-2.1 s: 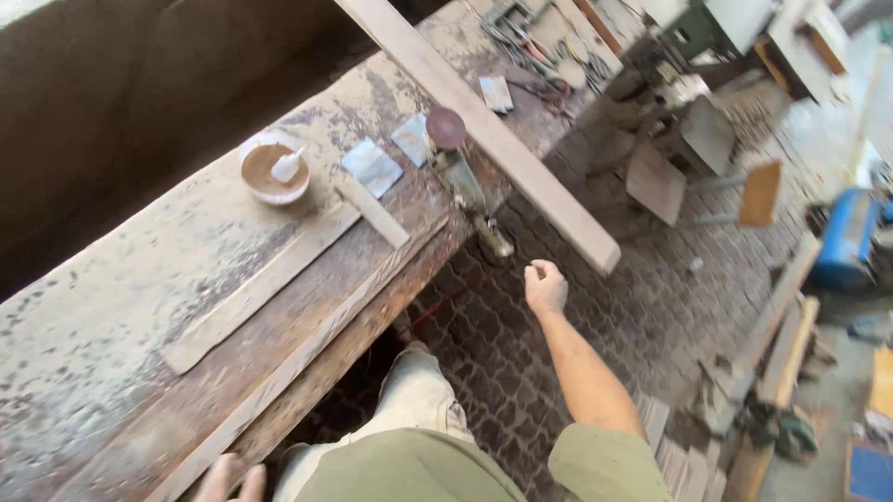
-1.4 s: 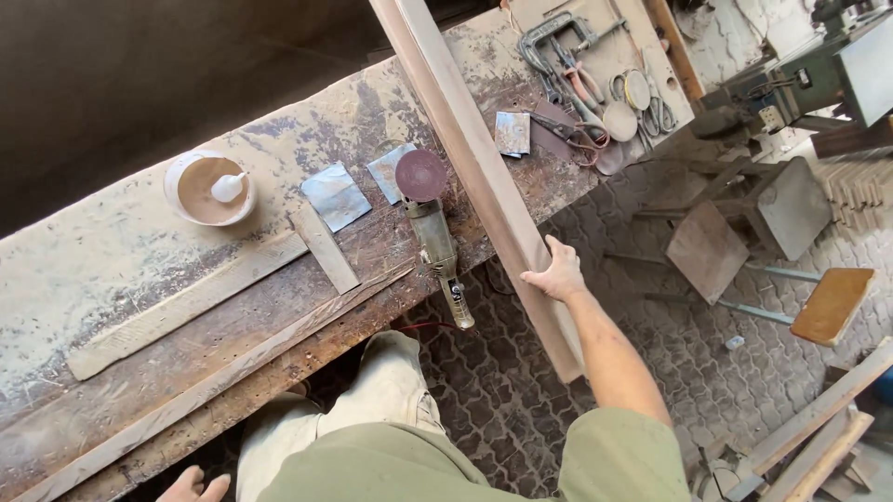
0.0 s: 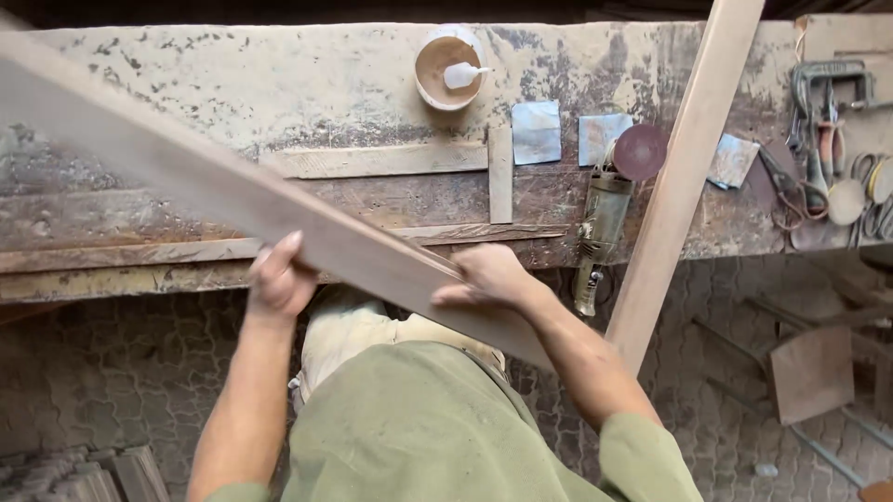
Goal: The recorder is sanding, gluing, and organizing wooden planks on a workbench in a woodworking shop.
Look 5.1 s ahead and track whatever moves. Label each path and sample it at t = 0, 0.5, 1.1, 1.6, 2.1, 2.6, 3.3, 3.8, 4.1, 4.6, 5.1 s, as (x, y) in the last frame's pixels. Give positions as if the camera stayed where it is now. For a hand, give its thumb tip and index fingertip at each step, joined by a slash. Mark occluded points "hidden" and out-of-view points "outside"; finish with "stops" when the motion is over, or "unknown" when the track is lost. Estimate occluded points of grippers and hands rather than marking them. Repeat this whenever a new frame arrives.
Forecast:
long wooden plank: (265, 209) (220, 225) (274, 224) (272, 229) (294, 225) (277, 242) stops
small white glue bottle: (460, 75) (460, 75) (460, 75) (460, 75) (460, 75) (460, 75) (440, 169) (450, 204) (450, 206) (436, 208) (398, 219)
left hand: (294, 230)/(296, 219) (179, 245)/(185, 232) (141, 245)/(136, 219) (138, 250)/(129, 222) (155, 220)/(158, 217) (426, 132)/(420, 135) (445, 175)/(439, 173) (453, 211)/(447, 209) (453, 214)/(447, 212) (444, 215)/(434, 220) (407, 224)/(397, 231)
right hand: (437, 300)/(462, 281) (308, 239)/(311, 204) (348, 230)/(338, 203) (354, 227)/(341, 194) (376, 213)/(376, 186) (473, 252)/(467, 243) (513, 163)/(526, 137) stops

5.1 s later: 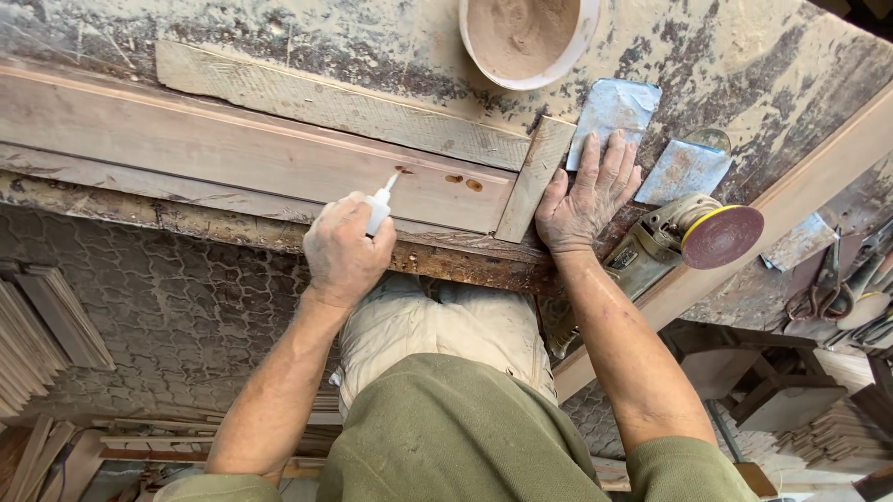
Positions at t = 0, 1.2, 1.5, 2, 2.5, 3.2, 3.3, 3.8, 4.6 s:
small white glue bottle: (375, 212) (50, 157) (36, 141) (12, 186) (83, 281) outside (42, 209) (91, 216) outside
light blue sandpaper sheet: (615, 120) (615, 120) (615, 120) (615, 120) (615, 120) (615, 120) (615, 120) (604, 122) (125, 146)
left hand: (387, 217)/(370, 224) (81, 158)/(69, 166) (67, 146)/(57, 155) (58, 194)/(42, 190) (119, 278)/(98, 268) (14, 225)/outside (62, 217)/(46, 197) (113, 222)/(99, 201) outside
right hand: (555, 169)/(589, 133) (331, 154)/(317, 117) (184, 165)/(170, 124) (533, 103)/(547, 80) (538, 6)/(545, 14) (278, 198)/(292, 208) (490, 196)/(503, 187) (600, 132)/(640, 139) (161, 171)/(113, 130)

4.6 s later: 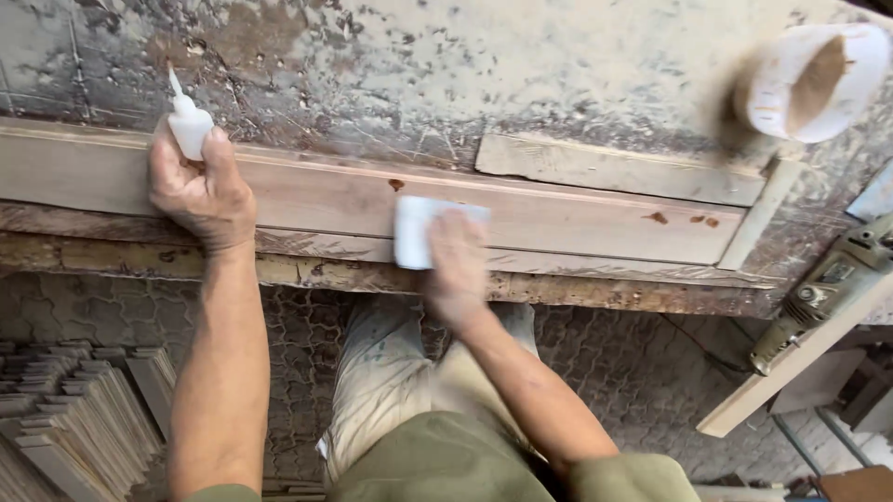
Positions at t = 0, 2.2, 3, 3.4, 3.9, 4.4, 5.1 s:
small white glue bottle: (190, 127) (443, 237) (686, 257) (647, 258) (603, 269) (304, 305) (349, 238)
light blue sandpaper sheet: (435, 231) (551, 249) (804, 232) (799, 230) (802, 228) (324, 216) (591, 233)
left hand: (213, 131)/(197, 112) (448, 241)/(442, 229) (694, 264)/(673, 271) (658, 264)/(638, 268) (606, 275)/(599, 273) (329, 306)/(300, 296) (363, 240)/(350, 247)
right hand: (444, 249)/(437, 219) (546, 268)/(551, 236) (783, 246)/(812, 220) (781, 244)/(809, 219) (784, 251)/(812, 221) (363, 242)/(320, 213) (564, 260)/(575, 223)

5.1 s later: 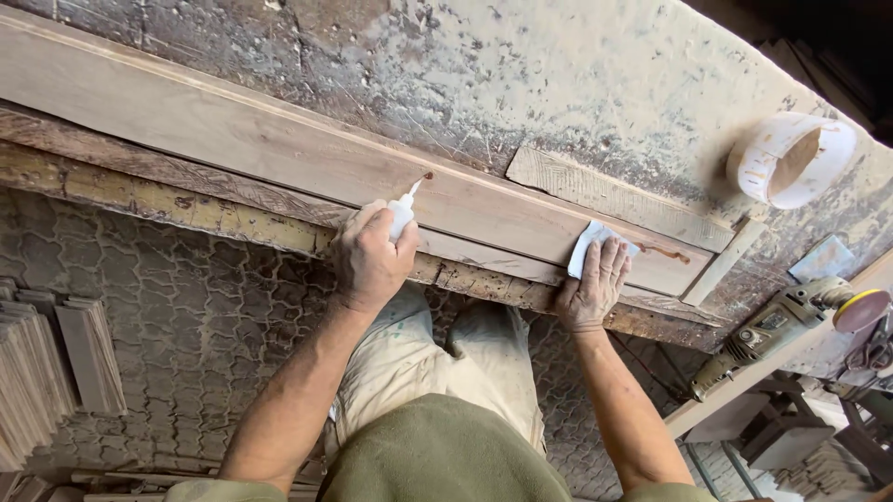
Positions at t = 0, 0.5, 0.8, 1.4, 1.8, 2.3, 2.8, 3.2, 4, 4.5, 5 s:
small white glue bottle: (399, 216) (305, 238) (205, 216) (246, 188) (488, 282) (778, 288) (780, 269) stops
light blue sandpaper sheet: (600, 251) (521, 248) (286, 161) (559, 285) (753, 266) (812, 239) stops
angle grinder with sanding disc: (770, 329) (770, 329) (770, 329) (770, 329) (770, 329) (770, 315) (775, 343) (696, 415) (378, 291) (558, 302) (634, 318)
left hand: (410, 221)/(396, 225) (325, 242)/(318, 235) (219, 219)/(210, 211) (270, 206)/(256, 197) (491, 295)/(492, 264) (767, 293)/(783, 279) (762, 269)/(790, 255) (695, 449)/(689, 379) (418, 302)/(358, 271) (564, 325)/(525, 280) (638, 342)/(602, 298)
right hand: (575, 271)/(593, 240) (499, 270)/(501, 242) (278, 207)/(255, 164) (562, 322)/(552, 287) (739, 293)/(775, 275) (723, 325)/(786, 330) (764, 357)/(757, 325) (698, 435)/(669, 393) (472, 397)/(472, 340) (666, 314)/(718, 301) (655, 306)/(713, 290)

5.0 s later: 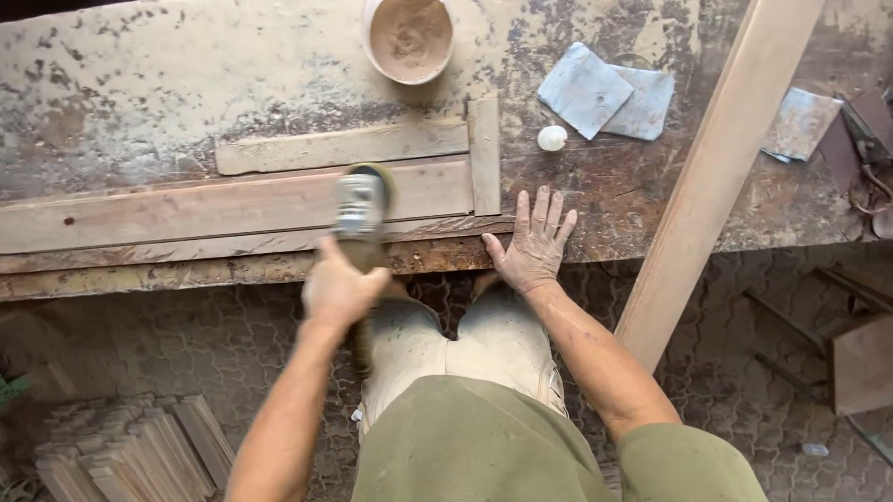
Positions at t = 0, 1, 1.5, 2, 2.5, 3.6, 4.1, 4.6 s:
angle grinder with sanding disc: (359, 248) (339, 253) (335, 274) (423, 266) (121, 285) (203, 250) outside (106, 274)
left hand: (386, 272)/(335, 243) (377, 276)/(321, 252) (372, 294)/(318, 273) (427, 297)/(396, 261) (164, 302)/(114, 292) (214, 278)/(187, 244) outside (110, 303)/(86, 272)
right hand: (485, 237)/(524, 193) (487, 237)/(527, 193) (489, 235)/(528, 192) (497, 237)/(531, 191) (475, 197)/(527, 172) (362, 219)/(389, 186) (311, 211)/(366, 189) (316, 210)/(364, 185)

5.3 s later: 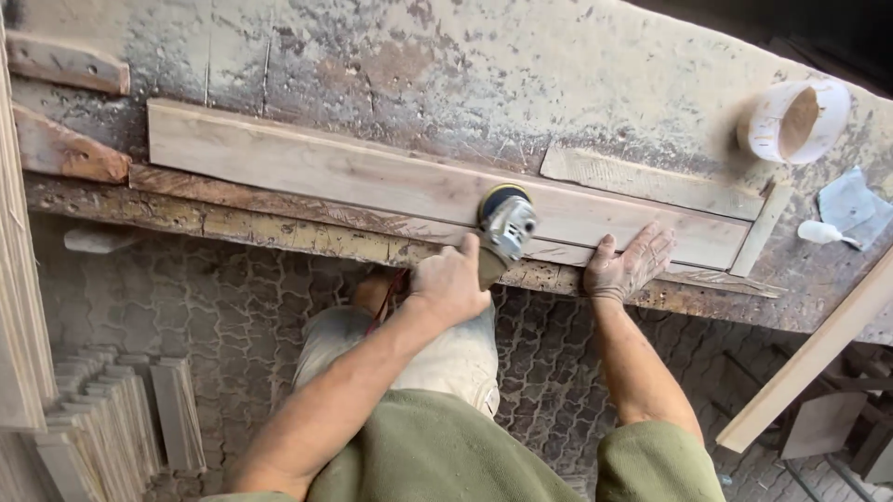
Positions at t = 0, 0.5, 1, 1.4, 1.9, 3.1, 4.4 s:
angle grinder with sanding disc: (488, 259) (200, 216) (383, 253) (414, 266) (286, 260) (448, 496) (807, 295)
left hand: (479, 289)/(457, 236) (246, 241)/(180, 215) (395, 282)/(358, 253) (414, 294)/(379, 257) (320, 286)/(255, 254) outside/(443, 457) (825, 244)/(819, 237)
right hand: (601, 234)/(654, 220) (605, 237)/(655, 224) (606, 234)/(654, 222) (613, 232)/(657, 218) (605, 232)/(657, 219) outside/(506, 495) (735, 338)/(739, 346)

